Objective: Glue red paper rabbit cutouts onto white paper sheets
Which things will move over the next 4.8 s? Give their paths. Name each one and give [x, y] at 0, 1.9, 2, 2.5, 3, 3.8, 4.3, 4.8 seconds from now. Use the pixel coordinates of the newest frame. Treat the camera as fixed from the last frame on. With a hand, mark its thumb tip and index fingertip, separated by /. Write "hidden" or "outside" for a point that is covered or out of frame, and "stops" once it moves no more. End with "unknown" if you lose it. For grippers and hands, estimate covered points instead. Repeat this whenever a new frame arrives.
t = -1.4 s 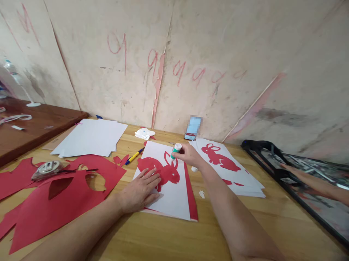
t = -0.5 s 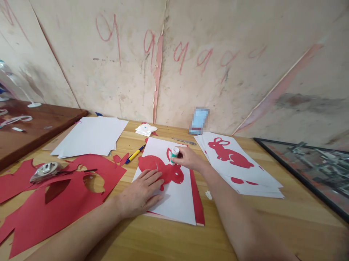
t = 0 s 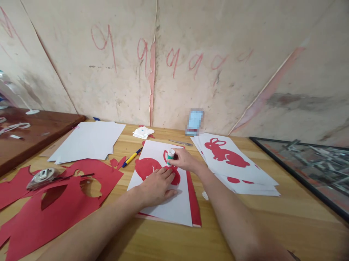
green and white glue stick: [171, 156] [175, 157] [175, 157] [178, 150] [178, 153] [173, 144] [154, 158] [152, 153]
left hand: [178, 192]/[176, 176] [181, 192]/[177, 179] [180, 192]/[177, 179] [181, 192]/[176, 180] [180, 192]/[176, 180] [176, 182]/[176, 182] [157, 150]/[159, 154] [161, 154]/[159, 153]
right hand: [170, 160]/[171, 161] [173, 160]/[176, 161] [173, 160]/[177, 161] [176, 154]/[180, 154] [177, 157]/[180, 157] [175, 145]/[177, 142] [158, 166]/[159, 159] [199, 168]/[197, 165]

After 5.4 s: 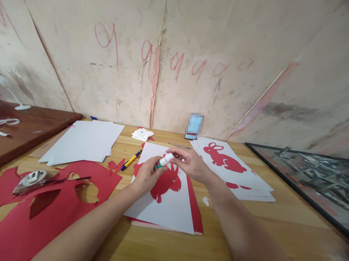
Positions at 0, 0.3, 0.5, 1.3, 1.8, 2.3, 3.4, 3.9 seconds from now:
green and white glue stick: [162, 162] [162, 163] [162, 165] [175, 145] [171, 136] stops
white glue stick cap: [169, 157] [167, 159] [165, 162] [180, 139] [173, 129] stops
left hand: [166, 166]/[165, 163] [166, 167]/[165, 163] [164, 168]/[165, 163] [151, 156]/[148, 148] [148, 157]/[149, 151] [153, 161]/[155, 155] [162, 195]/[165, 188] [163, 195]/[167, 188]
right hand: [171, 159]/[165, 154] [170, 160]/[163, 157] [167, 163]/[160, 162] [174, 143]/[178, 143] [170, 132]/[172, 132] [173, 143]/[176, 140] [179, 167]/[176, 166] [183, 175]/[177, 174]

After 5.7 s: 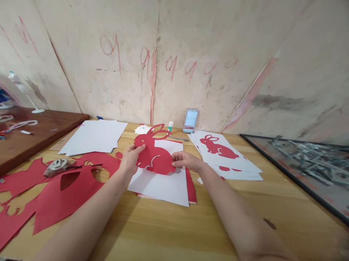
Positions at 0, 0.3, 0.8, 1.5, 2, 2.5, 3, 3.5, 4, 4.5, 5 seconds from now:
red paper rabbit cutout: [154, 154] [159, 159] [165, 161] [165, 162] [166, 164] [165, 163] [166, 163] [166, 164] [166, 164] [164, 162] [164, 162]
left hand: [147, 144]/[144, 144] [152, 150]/[148, 151] [152, 151]/[149, 154] [146, 155]/[145, 161] [146, 157]/[145, 162] [146, 157]/[145, 162] [145, 158]/[144, 162] [145, 158]/[144, 161] [152, 157]/[152, 151] [177, 189]/[175, 168] [176, 187]/[174, 165]
right hand: [171, 166]/[173, 164] [175, 166]/[177, 164] [180, 166]/[181, 164] [179, 167]/[183, 167] [182, 169]/[186, 168] [183, 169]/[187, 169] [182, 169]/[186, 169] [183, 170]/[185, 169] [180, 160]/[184, 162] [175, 149]/[180, 156] [166, 153]/[163, 149]

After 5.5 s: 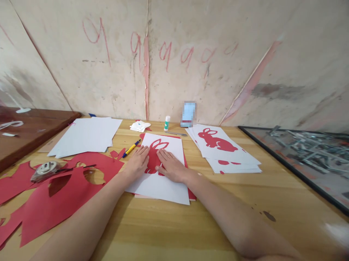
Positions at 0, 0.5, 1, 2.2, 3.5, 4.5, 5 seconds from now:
left hand: [147, 157]/[151, 149] [148, 155]/[149, 148] [148, 155]/[149, 147] [159, 166]/[156, 153] stops
right hand: [154, 166]/[156, 152] [163, 152]/[161, 145] [159, 159]/[162, 148] [156, 165]/[158, 152] [151, 150]/[155, 141] [149, 153]/[151, 144] [151, 149]/[155, 141]

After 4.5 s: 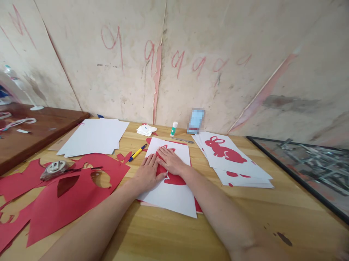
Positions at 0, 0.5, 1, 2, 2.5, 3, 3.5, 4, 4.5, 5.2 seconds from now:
right hand: [156, 158]/[157, 149] [158, 154]/[161, 146] [159, 153]/[163, 146] [162, 151]/[166, 145] [161, 151]/[166, 145] [161, 151]/[166, 145] [162, 151]/[166, 145] [162, 153]/[168, 146] [161, 154]/[168, 146] [158, 157]/[163, 148]

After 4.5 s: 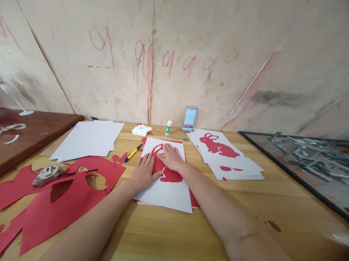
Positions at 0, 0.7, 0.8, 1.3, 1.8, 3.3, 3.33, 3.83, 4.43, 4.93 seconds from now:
left hand: [162, 172]/[155, 156] [162, 172]/[155, 157] [162, 172]/[155, 157] [161, 172]/[155, 157] [162, 172]/[155, 156] [162, 172]/[155, 157] [162, 172]/[155, 157] [162, 172]/[157, 158] [137, 147]/[143, 149] [140, 148]/[144, 149]
right hand: [157, 153]/[163, 145] [154, 156]/[158, 148] [154, 156]/[158, 148] [149, 158]/[152, 149] [153, 153]/[156, 147] [158, 154]/[164, 145] [158, 154]/[165, 145] [153, 158]/[159, 148] [144, 172]/[147, 156] [141, 175]/[143, 159]

